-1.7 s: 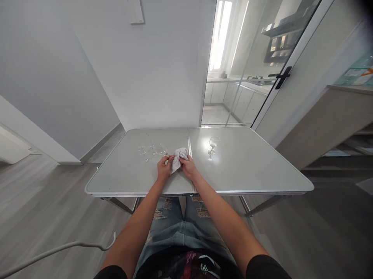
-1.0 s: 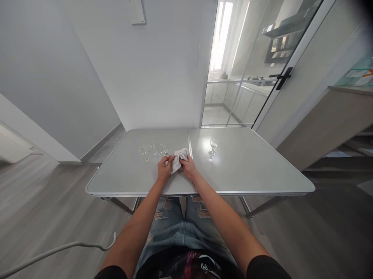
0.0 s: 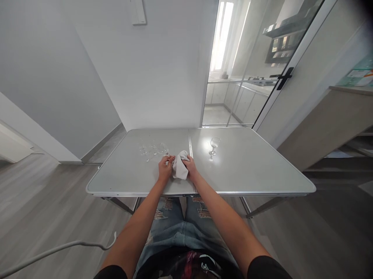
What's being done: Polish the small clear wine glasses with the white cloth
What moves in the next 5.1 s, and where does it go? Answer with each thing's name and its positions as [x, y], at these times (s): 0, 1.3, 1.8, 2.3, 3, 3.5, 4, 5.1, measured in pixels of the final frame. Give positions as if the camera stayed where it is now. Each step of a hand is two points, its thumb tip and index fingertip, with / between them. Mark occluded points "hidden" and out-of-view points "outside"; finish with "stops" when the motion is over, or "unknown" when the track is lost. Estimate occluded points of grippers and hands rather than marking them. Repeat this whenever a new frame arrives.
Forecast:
white cloth: [181, 165] [181, 164] [179, 167] [178, 166] [178, 167] [185, 165] [183, 175] [220, 168]
small clear wine glass: [177, 159] [177, 159] [177, 159] [177, 159] [175, 158] [168, 151] [172, 152] [220, 153]
right hand: [180, 160]/[181, 158] [182, 160]/[183, 158] [180, 162]/[181, 159] [180, 162]/[181, 158] [179, 164]/[180, 159] [190, 157]/[189, 155] [180, 159]/[181, 152] [220, 153]/[220, 154]

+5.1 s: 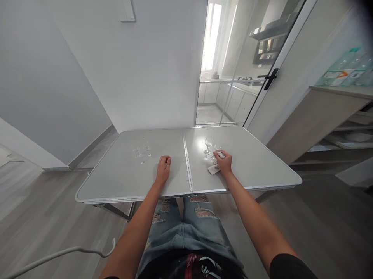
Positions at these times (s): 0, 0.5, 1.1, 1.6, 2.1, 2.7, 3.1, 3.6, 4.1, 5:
white cloth: [214, 167] [218, 161] [217, 161] [217, 160] [217, 161] [217, 161] [217, 160] [218, 161] [224, 159] [192, 159]
small clear wine glass: [214, 153] [219, 147] stops
small clear wine glass: [140, 157] [140, 157] [140, 157] [140, 157] [140, 157] [138, 158] [141, 155] [172, 159] [179, 162] [180, 163]
left hand: [169, 159]/[171, 160] [170, 160]/[172, 160] [170, 159]/[172, 160] [170, 160]/[172, 161] [169, 160]/[171, 161] [144, 158]/[135, 159] [146, 157]/[142, 155] [174, 164]/[170, 156] [180, 168]/[176, 160] [179, 168]/[175, 160]
right hand: [214, 153]/[215, 153] [218, 147]/[218, 147] [215, 147]/[216, 147] [215, 148]/[215, 148] [215, 148]/[215, 148] [217, 147]/[221, 146] [216, 148]/[221, 146] [217, 150]/[222, 147] [230, 151]/[234, 151] [199, 154]/[203, 153]

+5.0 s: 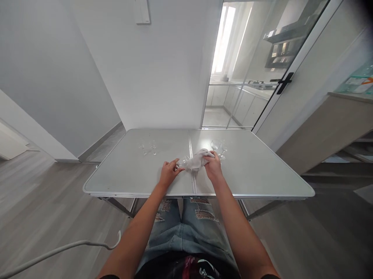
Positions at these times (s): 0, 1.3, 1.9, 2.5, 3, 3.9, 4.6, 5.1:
white cloth: [197, 160] [187, 160] [186, 163] [206, 154] [189, 166] [187, 165] [191, 168] [189, 166]
right hand: [204, 156]/[209, 155] [189, 165]/[191, 164] [187, 167]/[185, 155] [206, 165]/[201, 157] [193, 170]/[189, 152] [194, 169]/[186, 154] [195, 168]/[189, 159] [194, 172]/[192, 156]

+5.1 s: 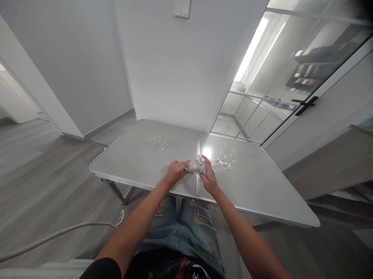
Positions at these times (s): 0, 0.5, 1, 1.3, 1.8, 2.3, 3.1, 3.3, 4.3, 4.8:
white cloth: [198, 167] [207, 163] [201, 159] [199, 167] [200, 158] [199, 165] [200, 166] [202, 163] [201, 167] [206, 157]
right hand: [202, 174]/[203, 157] [209, 176]/[200, 167] [206, 176]/[196, 164] [204, 174]/[198, 158] [205, 172]/[191, 163] [205, 171]/[197, 155] [205, 171]/[196, 156] [205, 170]/[195, 159] [205, 171]/[195, 155] [200, 167]/[207, 151]

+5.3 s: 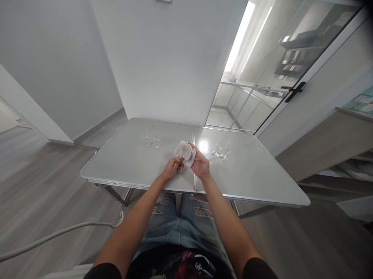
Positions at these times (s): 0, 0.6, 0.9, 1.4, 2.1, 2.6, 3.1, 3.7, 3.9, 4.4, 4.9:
white cloth: [185, 153] [186, 157] [183, 153] [179, 158] [188, 152] [178, 154] [181, 152] [185, 159] [179, 158] [184, 155] [183, 154]
small clear wine glass: [185, 154] [184, 157] [185, 158] [187, 160] [180, 155] [180, 156] [179, 153] [175, 151] [174, 149] [191, 149] [191, 150]
left hand: [179, 159]/[184, 164] [182, 160]/[181, 163] [183, 162]/[184, 170] [186, 165]/[184, 172] [180, 158]/[179, 163] [182, 163]/[182, 165] [180, 159]/[179, 164] [173, 154]/[174, 160] [173, 154]/[177, 155] [184, 160]/[178, 152] [185, 162]/[179, 159]
right hand: [195, 157]/[189, 144] [199, 157]/[192, 148] [204, 144]/[186, 147] [196, 142]/[189, 152] [175, 166]/[179, 152] [173, 148]/[179, 157] [190, 146]/[184, 145] [174, 167]/[179, 152] [174, 166]/[177, 153] [188, 154]/[190, 149] [185, 154]/[187, 152]

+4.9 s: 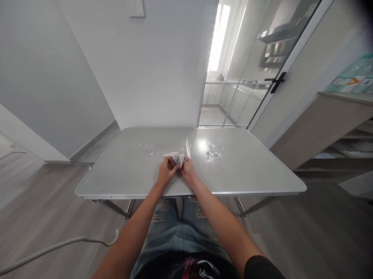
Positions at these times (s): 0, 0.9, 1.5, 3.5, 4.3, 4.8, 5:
left hand: [179, 165]/[173, 163] [171, 161]/[172, 160] [173, 162]/[172, 159] [177, 165]/[177, 162] [173, 161]/[174, 159] stops

